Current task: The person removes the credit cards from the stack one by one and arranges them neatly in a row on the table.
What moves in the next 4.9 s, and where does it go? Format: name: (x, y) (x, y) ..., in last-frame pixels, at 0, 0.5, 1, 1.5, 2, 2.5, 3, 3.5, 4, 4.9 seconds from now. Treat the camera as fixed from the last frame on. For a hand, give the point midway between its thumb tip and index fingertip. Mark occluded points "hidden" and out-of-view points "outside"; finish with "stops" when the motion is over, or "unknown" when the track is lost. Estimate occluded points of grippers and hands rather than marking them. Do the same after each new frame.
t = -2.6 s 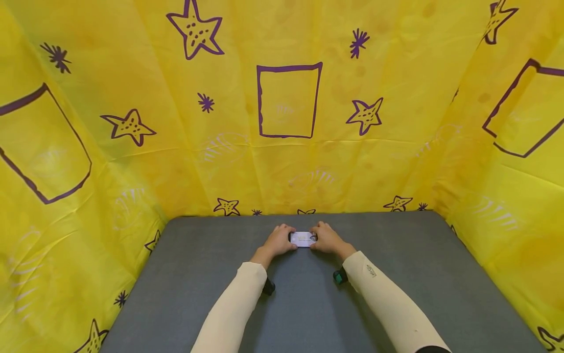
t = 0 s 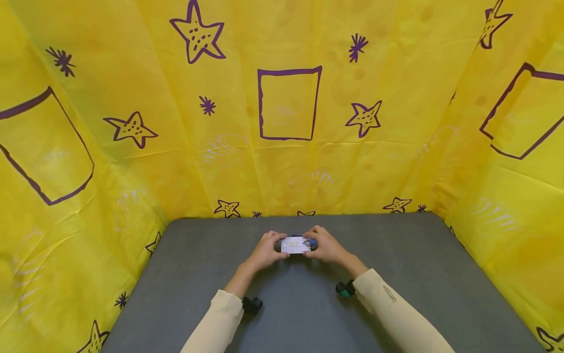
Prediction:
white credit card: (295, 245) (285, 251) (278, 257) (264, 262) (250, 267) (239, 271) (226, 276) (218, 284) stops
left hand: (285, 247) (275, 255) (266, 260) (253, 266) (237, 272) (226, 276) (213, 280) (206, 288) (204, 293) (204, 293)
right hand: (300, 248) (291, 255) (283, 260) (269, 266) (254, 271) (243, 275) (230, 280) (222, 288) (220, 293) (220, 293)

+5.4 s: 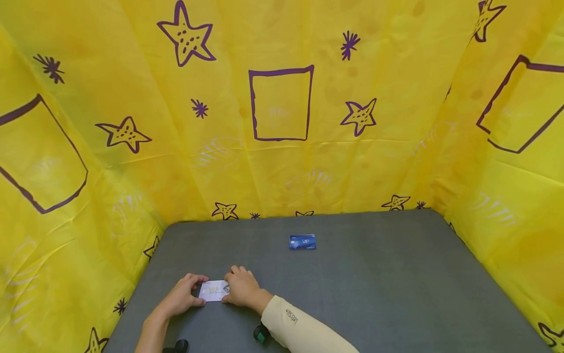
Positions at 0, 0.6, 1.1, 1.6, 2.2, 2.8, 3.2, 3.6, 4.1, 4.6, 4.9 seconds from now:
left hand: (202, 296) (202, 295) (202, 295) (208, 277) (227, 256) (248, 254) (257, 250) (265, 247) (276, 244) (288, 239) (290, 242)
right hand: (218, 295) (219, 294) (223, 293) (233, 281) (248, 262) (269, 249) (282, 243) (293, 241) (300, 241) (303, 241) (304, 243)

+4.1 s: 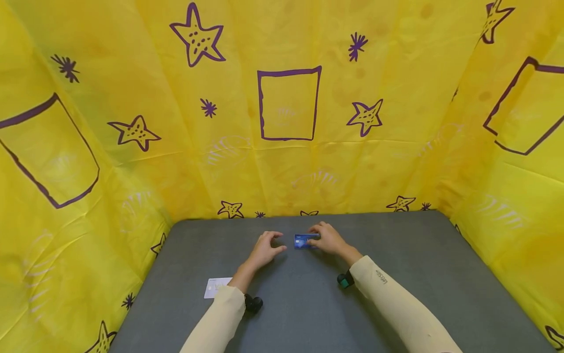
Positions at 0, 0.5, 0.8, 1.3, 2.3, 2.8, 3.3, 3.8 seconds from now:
left hand: (281, 243) (293, 238) (295, 241) (298, 243) (297, 242) (297, 241) stops

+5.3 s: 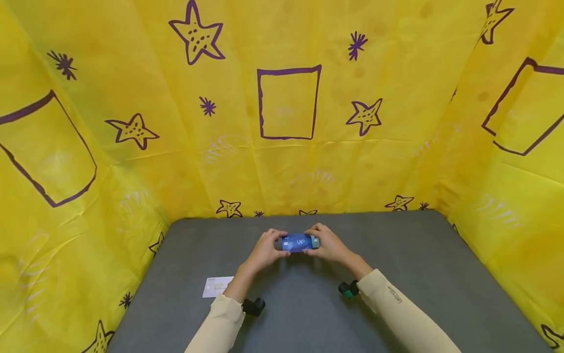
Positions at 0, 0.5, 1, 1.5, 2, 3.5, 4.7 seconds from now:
dark blue credit card: (297, 243) (295, 246) (292, 249) (287, 252) (282, 252) (262, 272) (252, 281)
left hand: (286, 246) (284, 249) (280, 252) (276, 254) (269, 255) (250, 276) (240, 287)
right hand: (301, 245) (299, 248) (296, 252) (292, 254) (286, 255) (266, 275) (255, 285)

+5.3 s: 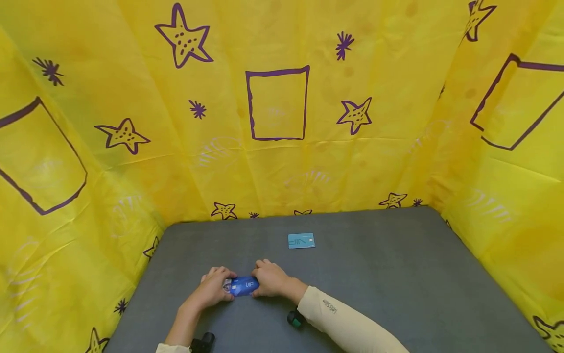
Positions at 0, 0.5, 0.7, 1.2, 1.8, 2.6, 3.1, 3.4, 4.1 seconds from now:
left hand: (231, 292) (230, 292) (230, 293) (230, 293) (230, 293) (237, 280) (253, 266) (261, 262) (272, 246)
right hand: (247, 291) (245, 292) (245, 292) (245, 292) (245, 291) (256, 276) (274, 258) (283, 251) (298, 243)

